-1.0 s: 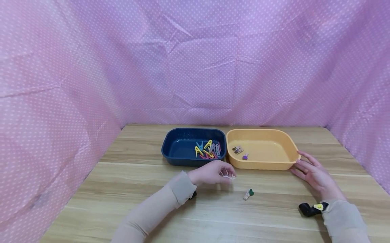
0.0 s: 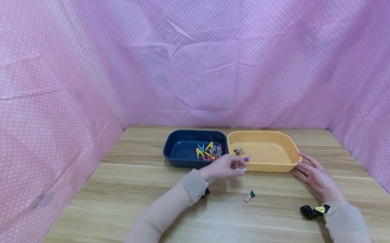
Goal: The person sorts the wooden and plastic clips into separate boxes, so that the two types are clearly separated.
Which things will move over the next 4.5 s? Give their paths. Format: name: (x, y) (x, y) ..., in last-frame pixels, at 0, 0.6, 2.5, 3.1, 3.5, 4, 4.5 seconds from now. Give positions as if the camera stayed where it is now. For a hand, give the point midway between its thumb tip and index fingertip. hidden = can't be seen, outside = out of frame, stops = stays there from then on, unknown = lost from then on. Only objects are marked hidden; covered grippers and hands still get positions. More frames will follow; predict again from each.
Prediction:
wooden clip with pale decoration: (241, 169) (238, 155) hidden (238, 156) stops
left hand: (245, 174) (244, 158) (247, 144) (250, 141) (250, 140) (247, 143) (246, 149)

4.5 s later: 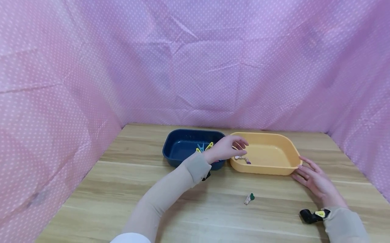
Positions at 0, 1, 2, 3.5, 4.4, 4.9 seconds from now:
left hand: (248, 151) (246, 164) (249, 176) (258, 197) (258, 202) (252, 207)

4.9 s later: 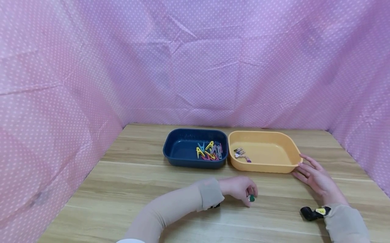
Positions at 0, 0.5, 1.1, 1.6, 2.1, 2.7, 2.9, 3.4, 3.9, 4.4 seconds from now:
wooden clip with green heart: (251, 198) (252, 200) (252, 196) (250, 181) (245, 170) (238, 165) (235, 164) (235, 150) (243, 139) (252, 135)
left hand: (253, 205) (251, 206) (252, 201) (252, 186) (246, 173) (239, 169) (237, 167) (237, 153) (246, 141) (254, 137)

